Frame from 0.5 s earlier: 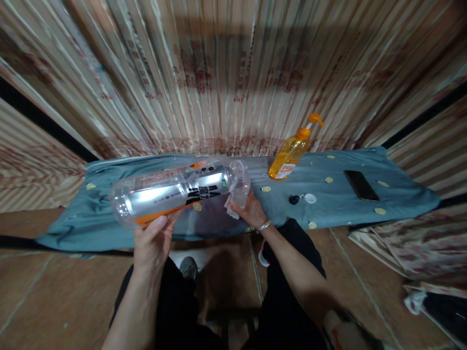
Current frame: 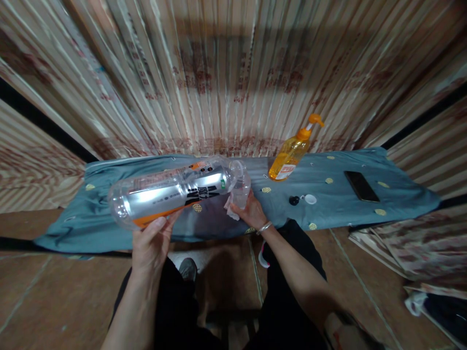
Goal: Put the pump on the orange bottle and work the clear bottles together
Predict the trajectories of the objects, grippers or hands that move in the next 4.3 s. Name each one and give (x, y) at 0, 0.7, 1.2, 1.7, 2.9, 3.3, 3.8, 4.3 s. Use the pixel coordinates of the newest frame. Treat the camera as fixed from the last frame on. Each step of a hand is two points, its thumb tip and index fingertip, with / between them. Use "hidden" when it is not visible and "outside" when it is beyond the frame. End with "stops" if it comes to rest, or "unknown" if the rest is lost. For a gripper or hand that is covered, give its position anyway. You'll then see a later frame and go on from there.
left hand: (170, 216)/(154, 212) (170, 214)/(155, 211) (169, 213)/(153, 204) (170, 214)/(154, 202) (170, 213)/(155, 201) (171, 214)/(155, 194) (171, 214)/(158, 202) (171, 214)/(158, 202)

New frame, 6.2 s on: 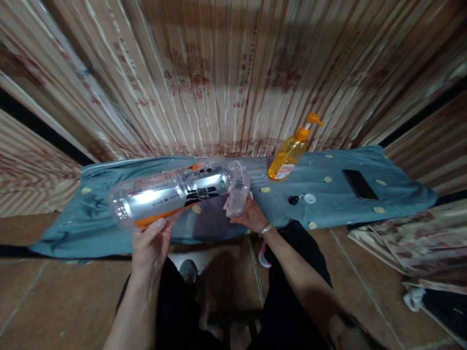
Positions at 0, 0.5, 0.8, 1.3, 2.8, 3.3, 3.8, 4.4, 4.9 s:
right hand: (231, 221)/(239, 187) (234, 215)/(241, 187) (228, 218)/(239, 188) (230, 214)/(240, 187) (226, 208)/(235, 187) stops

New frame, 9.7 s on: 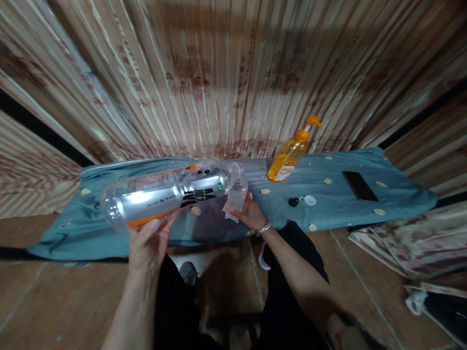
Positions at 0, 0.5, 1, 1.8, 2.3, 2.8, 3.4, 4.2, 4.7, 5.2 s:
left hand: (163, 217)/(152, 214) (163, 216)/(152, 211) (161, 215)/(149, 205) (159, 217)/(147, 204) (158, 213)/(144, 199) (158, 212)/(142, 194) (157, 214)/(141, 193) stops

